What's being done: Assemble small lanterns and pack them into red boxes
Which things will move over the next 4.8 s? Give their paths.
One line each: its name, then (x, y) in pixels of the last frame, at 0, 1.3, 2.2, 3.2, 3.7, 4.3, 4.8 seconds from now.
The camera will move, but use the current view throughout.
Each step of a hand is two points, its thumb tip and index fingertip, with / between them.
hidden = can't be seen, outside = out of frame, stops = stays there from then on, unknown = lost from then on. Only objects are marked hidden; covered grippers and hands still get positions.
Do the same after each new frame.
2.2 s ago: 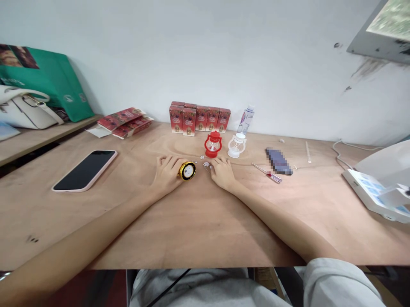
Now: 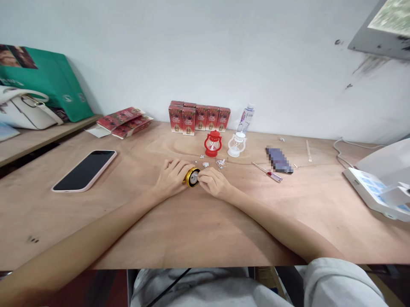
gold mini lantern: (188, 175) hidden (189, 175) (185, 168) (101, 145) (117, 143) (177, 167)
right hand: (201, 181)/(197, 182) (203, 177)/(197, 178) (201, 180)/(195, 179) (209, 169)/(203, 158) stops

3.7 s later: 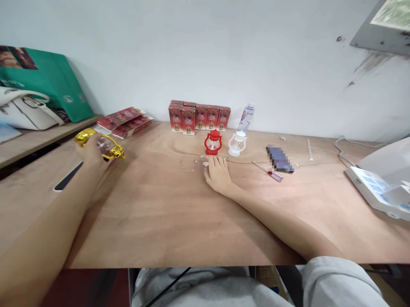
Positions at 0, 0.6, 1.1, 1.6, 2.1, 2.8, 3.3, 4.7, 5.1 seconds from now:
gold mini lantern: (101, 145) (117, 143) (177, 167) stops
small white plastic cover: (206, 164) (206, 164) (206, 164) (205, 166) (201, 164) (202, 165) (198, 170) (198, 174) (199, 173)
left hand: (104, 128)/(91, 135) (122, 133)/(108, 133) (182, 170)/(182, 160) (182, 169)/(187, 163) (182, 169)/(187, 163) (182, 169)/(186, 161) stops
right hand: (207, 169)/(205, 160) (207, 169)/(204, 161) (207, 170)/(203, 160) (206, 171)/(203, 163) (204, 171)/(197, 166) (209, 171)/(197, 164) (199, 172)/(200, 173) (202, 171)/(199, 173) (204, 173)/(197, 173)

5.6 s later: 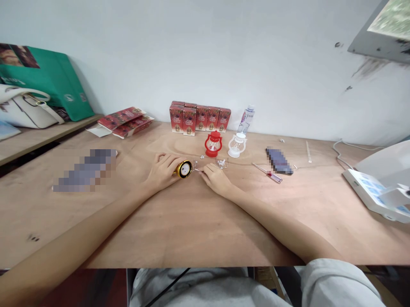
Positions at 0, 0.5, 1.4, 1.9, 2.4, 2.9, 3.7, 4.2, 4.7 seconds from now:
gold mini lantern: (179, 167) (179, 167) (179, 167) (179, 168) (179, 168) (179, 167) (185, 165) (188, 177) (187, 181)
left hand: (183, 169)/(184, 160) (184, 169)/(184, 161) (183, 169)/(184, 161) (183, 169)/(184, 161) (183, 170)/(185, 161) (183, 170)/(185, 161) (185, 175)/(198, 178) (184, 177)/(197, 176) (181, 177)/(187, 171)
right hand: (200, 173)/(199, 173) (196, 175)/(201, 177) (198, 173)/(199, 174) (201, 173)/(200, 175) (202, 173)/(202, 175) (202, 173)/(199, 174) (204, 173)/(200, 167) (196, 190)/(193, 165) (191, 193)/(191, 176)

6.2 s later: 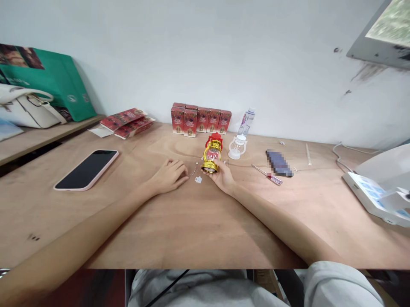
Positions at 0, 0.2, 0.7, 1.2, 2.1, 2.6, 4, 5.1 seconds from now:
gold mini lantern: (212, 157) (213, 157) (211, 157) (207, 159) (201, 163) (193, 169) stops
thin wire lantern handle: (192, 168) (192, 168) (187, 169) (187, 169) (168, 156) (171, 162) stops
left hand: (188, 177)/(185, 176) (188, 178)/(184, 177) (183, 172)/(179, 176) (182, 172)/(181, 177) (170, 152)/(166, 151) (176, 152)/(175, 159) (175, 153)/(174, 158) (177, 159)/(174, 162)
right hand: (213, 160)/(208, 161) (215, 158)/(210, 160) (212, 161)/(210, 159) (209, 164)/(209, 161) (204, 169)/(205, 162) (197, 178)/(200, 168) (202, 173)/(201, 168) (202, 170)/(201, 170)

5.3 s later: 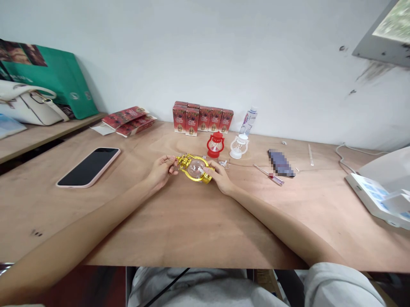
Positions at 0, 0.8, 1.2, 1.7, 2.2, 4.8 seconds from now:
gold mini lantern: (195, 168) (196, 170) (196, 167) (200, 160) (204, 157) (205, 159)
left hand: (178, 158)/(175, 161) (178, 159)/(175, 160) (171, 150)/(171, 154) (195, 184)/(202, 182) (151, 146)/(147, 141) unknown
right hand: (204, 169)/(203, 170) (206, 168)/(205, 170) (204, 167)/(205, 169) (209, 165)/(209, 166) (212, 161)/(211, 162) (193, 186)/(189, 179)

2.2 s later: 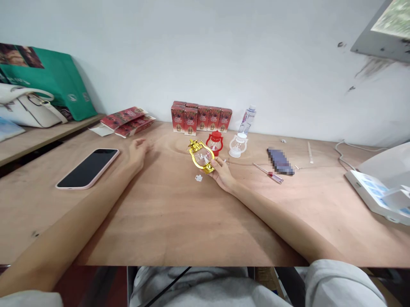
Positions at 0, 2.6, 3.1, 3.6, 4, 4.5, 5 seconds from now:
red cardboard lantern box: (120, 118) hidden hidden (172, 167) (181, 164) stops
right hand: (211, 161)/(210, 162) (192, 186)/(188, 178) (189, 195)/(182, 195) (195, 191)/(191, 194) (200, 181)/(196, 186) (194, 186)/(192, 183) (190, 188)/(190, 185)

